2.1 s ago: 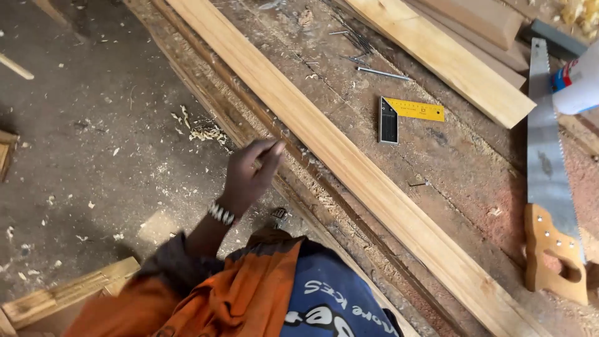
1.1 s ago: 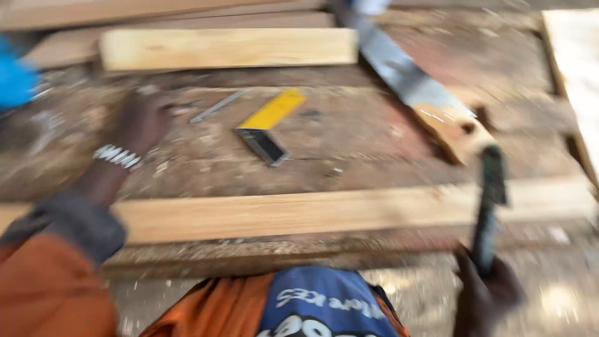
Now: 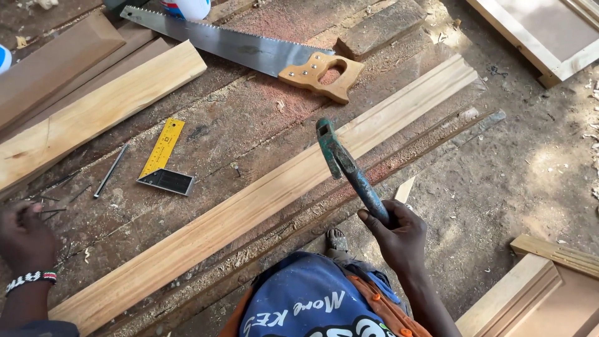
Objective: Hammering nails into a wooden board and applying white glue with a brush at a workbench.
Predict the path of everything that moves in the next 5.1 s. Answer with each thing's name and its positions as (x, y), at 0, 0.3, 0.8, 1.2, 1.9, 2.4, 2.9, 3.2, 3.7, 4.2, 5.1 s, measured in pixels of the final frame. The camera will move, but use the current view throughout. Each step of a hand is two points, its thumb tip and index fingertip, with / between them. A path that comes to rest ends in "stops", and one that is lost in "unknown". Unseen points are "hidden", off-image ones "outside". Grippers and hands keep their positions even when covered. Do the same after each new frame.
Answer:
green claw hammer: (348, 168) (338, 172) (344, 183) (363, 165) (460, 130) (500, 83) (572, 64) (569, 55) (561, 52) (551, 53) (547, 63)
small steel nail: hidden hidden hidden hidden hidden hidden (493, 54) (490, 61) (491, 61) (486, 66) (510, 57)
left hand: (33, 204)/(33, 202) outside/(6, 199) outside (311, 227)/(317, 231) (419, 195)/(427, 199) (484, 109)/(484, 115) (480, 66)/(486, 60) (470, 75)/(482, 63) (473, 75)/(482, 64) (467, 79)/(485, 65) (446, 63)/(450, 54)
right hand: (360, 214)/(370, 214) (347, 220)/(358, 222) (337, 234)/(352, 247) (346, 227)/(355, 226) (458, 177)/(460, 174) (495, 125)/(491, 122) (589, 107)/(578, 111) (598, 101)/(584, 82) outside/(595, 73) outside/(593, 74) outside/(589, 79)

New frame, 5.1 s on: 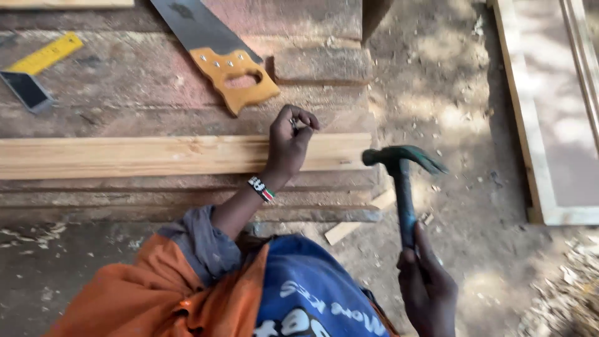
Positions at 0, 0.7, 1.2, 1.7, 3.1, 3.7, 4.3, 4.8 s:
green claw hammer: (402, 187) (297, 186) (286, 193) (289, 188) (354, 142) (377, 168) (339, 144) (346, 132)
small steel nail: hidden hidden hidden hidden (319, 194) (290, 123) (290, 127) (295, 132)
left hand: (311, 131)/(311, 123) (313, 187)/(310, 190) (300, 195)/(299, 198) (303, 196)/(303, 197) (321, 201)/(326, 200) (289, 128)/(291, 129) (289, 130)/(290, 127) (284, 136)/(292, 129)

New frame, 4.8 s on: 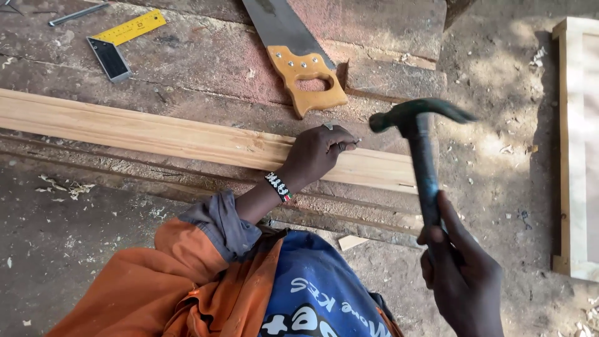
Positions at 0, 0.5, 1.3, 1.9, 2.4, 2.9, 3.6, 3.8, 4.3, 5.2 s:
green claw hammer: (422, 157) (466, 146) (522, 147) (395, 173) (364, 186) (331, 207) (263, 210) (245, 219) (235, 202) (233, 184)
small steel nail: hidden hidden hidden hidden hidden hidden (195, 147) (200, 153) (200, 156) (207, 152)
left hand: (343, 144)/(354, 139) (311, 112)/(314, 106) (310, 118)/(312, 104) (314, 116)/(315, 102) (338, 211)/(338, 198) (317, 245)/(319, 223) (208, 147)/(216, 148) (213, 153)/(217, 153) (212, 154)/(219, 153) (214, 153)/(222, 152)
right hand: (434, 233)/(446, 196) (459, 234)/(476, 196) (533, 206)/(471, 253) (425, 241)/(433, 206) (345, 243)/(349, 239) (317, 263)/(318, 264) (231, 266)/(236, 269) (219, 270)/(216, 282) (218, 262)/(252, 227) (231, 252)/(251, 217)

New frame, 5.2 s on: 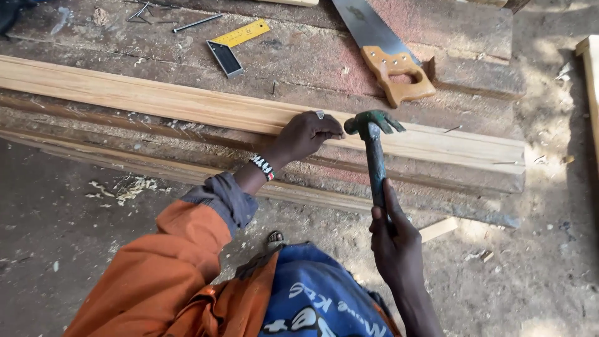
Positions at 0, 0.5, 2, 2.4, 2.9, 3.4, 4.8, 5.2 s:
green claw hammer: (375, 157) (366, 168) (401, 183) (358, 217) (370, 207) (351, 199) (295, 99) (296, 96)
small steel nail: hidden hidden hidden hidden (343, 237) (276, 97) (276, 98) (268, 100)
left hand: (332, 140)/(343, 138) (310, 110)/(313, 106) (308, 114)/(311, 107) (349, 234)/(343, 232) (352, 245)/(359, 242) (278, 102)/(283, 103) (267, 105)/(276, 96) (266, 104)/(271, 101)
right hand: (378, 217)/(388, 188) (382, 223)/(393, 191) (378, 231)/(385, 221) (347, 261)/(356, 275) (353, 253)/(351, 250) (336, 238)/(332, 257) (304, 147)/(315, 119) (310, 140)/(320, 114)

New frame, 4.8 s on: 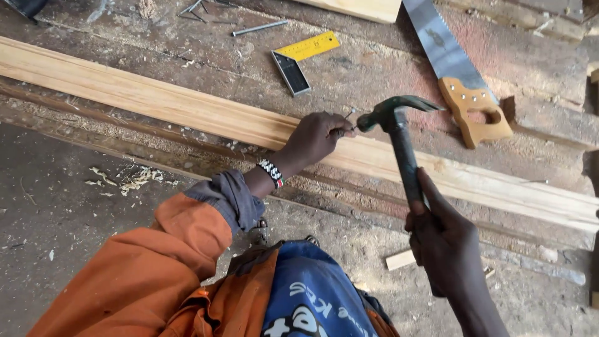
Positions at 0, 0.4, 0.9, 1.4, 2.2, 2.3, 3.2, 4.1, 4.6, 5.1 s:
green claw hammer: (402, 150) (402, 145) (427, 164) (384, 213) (346, 243) (331, 240) (310, 206) (289, 163) (288, 175) (293, 162)
small steel nail: hidden hidden hidden hidden (268, 161) (246, 139) (245, 134) (253, 137) (256, 143) (252, 136)
left hand: (341, 135)/(352, 127) (342, 135)/(348, 133) (339, 126)/(352, 124) (333, 196)/(331, 179) (269, 168)/(274, 161) (249, 142)/(254, 138) (251, 135)/(256, 134) (251, 140)/(259, 139) (246, 138)/(257, 141) (228, 84)/(230, 80)
right hand: (414, 209)/(423, 175) (422, 202)/(428, 169) (408, 224)/(418, 207) (372, 258)/(380, 273) (342, 282)/(339, 292) (324, 281)/(320, 295) (289, 253)/(285, 249) (285, 224)/(304, 195) (283, 229)/(302, 201) (286, 231)/(308, 200)

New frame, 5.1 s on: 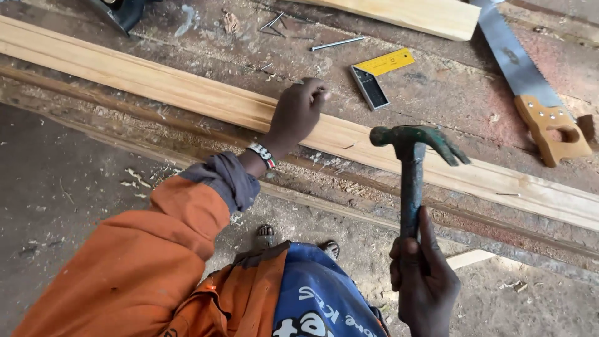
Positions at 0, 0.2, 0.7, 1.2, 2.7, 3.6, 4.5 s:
green claw hammer: (412, 176) (435, 163) (484, 171) (380, 194) (413, 199) (416, 225) (415, 161)
small steel nail: hidden hidden hidden hidden hidden (352, 95) (362, 113)
left hand: (326, 96)/(327, 92) (320, 101)/(324, 96) (316, 105)/(323, 99) (326, 101)/(325, 101) (280, 37)/(289, 34) (360, 101)/(367, 100) (354, 120)/(360, 119)
right hand: (408, 244)/(426, 214) (431, 243)/(443, 203) (472, 226)/(425, 276) (376, 252)/(390, 229) (418, 253)/(426, 228) (394, 268)/(416, 252) (408, 214)/(426, 191)

